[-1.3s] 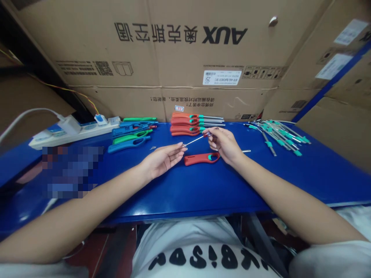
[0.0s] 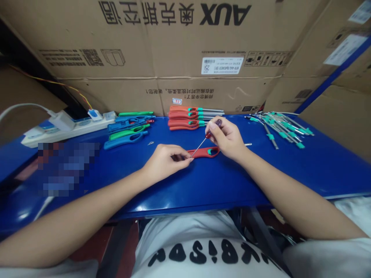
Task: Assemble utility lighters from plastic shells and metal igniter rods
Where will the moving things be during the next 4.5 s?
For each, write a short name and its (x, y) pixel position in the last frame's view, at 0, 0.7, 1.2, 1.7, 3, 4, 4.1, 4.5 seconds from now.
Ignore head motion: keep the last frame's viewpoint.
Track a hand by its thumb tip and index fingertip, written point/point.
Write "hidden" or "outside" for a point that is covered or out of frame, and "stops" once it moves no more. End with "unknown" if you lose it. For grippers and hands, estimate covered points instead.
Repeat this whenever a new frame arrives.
red utility lighter: (206, 153) (206, 153) (206, 153) (202, 153) (204, 162) stops
small screwdriver: (207, 136) (206, 140) (201, 144) (201, 141) (199, 140) (203, 139) stops
left hand: (194, 160)/(193, 161) (193, 164)/(193, 165) (196, 169)/(197, 171) (198, 171)/(198, 163) (196, 171)/(202, 159) (199, 166)/(199, 163) (199, 165)/(199, 164) (198, 169)/(198, 162)
right hand: (210, 122)/(208, 133) (205, 131)/(203, 139) (198, 146)/(190, 123) (196, 144)/(193, 124) (195, 143)/(191, 124) (199, 137)/(198, 118) stops

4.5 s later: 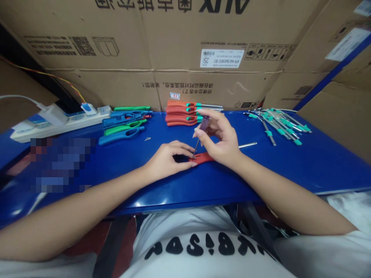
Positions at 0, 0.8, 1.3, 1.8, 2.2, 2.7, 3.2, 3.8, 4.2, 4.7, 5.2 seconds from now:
small screwdriver: (201, 134) (192, 143) (200, 135) (203, 133) (204, 133) (201, 134) (193, 140) (196, 138) (194, 139) (193, 139) (197, 139)
left hand: (196, 165)/(196, 159) (187, 175)/(186, 160) (191, 166)/(191, 158) (193, 161)/(193, 154) (193, 158)/(192, 156) (193, 162)/(193, 161) (196, 168)/(193, 166) (196, 170)/(199, 155) (195, 168)/(200, 159) stops
right hand: (197, 133)/(196, 113) (187, 149)/(187, 134) (195, 137)/(200, 122) (201, 131)/(205, 117) (203, 131)/(207, 115) (198, 134)/(199, 116) (193, 146)/(184, 119) (195, 141)/(188, 117) (193, 145)/(184, 122) (192, 143)/(184, 125) (191, 140)/(186, 128)

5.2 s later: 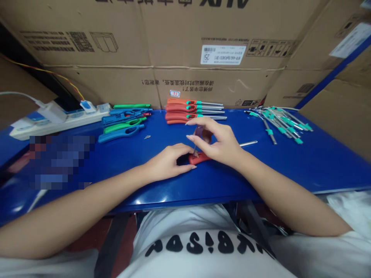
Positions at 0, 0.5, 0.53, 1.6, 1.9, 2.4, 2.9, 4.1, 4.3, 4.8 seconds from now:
right hand: (190, 138)/(186, 126) (192, 135)/(187, 118) (194, 134)/(187, 116) (195, 140)/(182, 129) (195, 140)/(182, 128) (194, 141)/(180, 133) (195, 137)/(185, 136) (195, 139)/(183, 133) (196, 136)/(183, 132) (189, 140)/(186, 138)

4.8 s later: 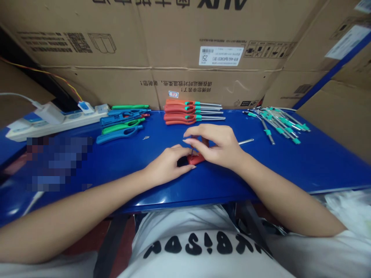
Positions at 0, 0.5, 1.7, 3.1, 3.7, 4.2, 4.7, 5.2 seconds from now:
red utility lighter: (198, 158) (199, 158) (193, 139) (185, 115) (185, 108) (185, 112) stops
small screwdriver: (193, 144) (194, 142) (250, 103) hidden hidden (247, 128) stops
left hand: (194, 166)/(197, 158) (194, 166)/(196, 160) (174, 146)/(178, 139) (161, 114)/(157, 111) (165, 110)/(164, 105) (166, 114)/(166, 109) (168, 120)/(168, 109) (171, 122)/(168, 108)
right hand: (188, 140)/(184, 139) (194, 134)/(179, 128) (247, 107)/(243, 106) (219, 119)/(220, 117) (223, 116)/(223, 109) unknown

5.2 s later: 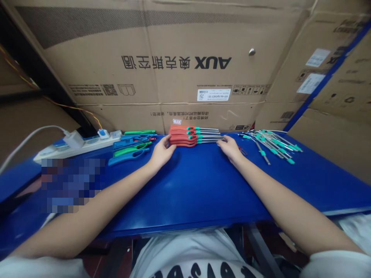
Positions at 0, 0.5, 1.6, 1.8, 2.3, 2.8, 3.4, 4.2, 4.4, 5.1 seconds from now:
blue plastic shell half: hidden hidden (142, 137) (141, 139) (139, 139) (153, 133) (191, 163) (185, 162) (193, 161) (195, 162)
blue plastic shell half: hidden hidden (142, 135) (141, 137) (139, 138) (153, 130) (191, 161) (203, 155) (198, 174) (198, 173)
left hand: (175, 145)/(173, 133) (176, 145)/(173, 134) (145, 143)/(144, 135) (135, 147)/(134, 144) (134, 145)/(132, 142) (152, 135)/(149, 136) (188, 169)/(186, 154) (184, 167)/(181, 161) (185, 168)/(182, 161) (192, 179)/(193, 169)

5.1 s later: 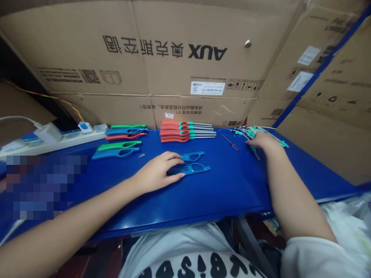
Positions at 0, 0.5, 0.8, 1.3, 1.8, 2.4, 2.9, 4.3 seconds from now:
blue plastic shell half: (187, 158) (181, 157) (176, 159) (180, 157) stops
blue plastic shell half: (190, 169) (184, 168) stops
metal igniter rod with wires: (253, 142) (233, 129) (204, 142) (228, 114) (251, 132) hidden hidden hidden
metal igniter rod with wires: hidden hidden hidden hidden hidden (213, 136) (197, 153) (197, 157)
left hand: (184, 175)/(185, 165) (174, 172)/(173, 168) (176, 166)/(169, 155) (179, 173)/(181, 162) (179, 172)/(179, 167) (179, 164)/(175, 139) (184, 165)/(183, 162) (180, 162)/(181, 162)
right hand: (245, 142)/(247, 140) (234, 133)/(235, 134) (207, 146)/(209, 144) (229, 122)/(233, 122) (251, 138)/(251, 135) (210, 140)/(216, 138) (196, 158)/(201, 154) (198, 160)/(197, 158)

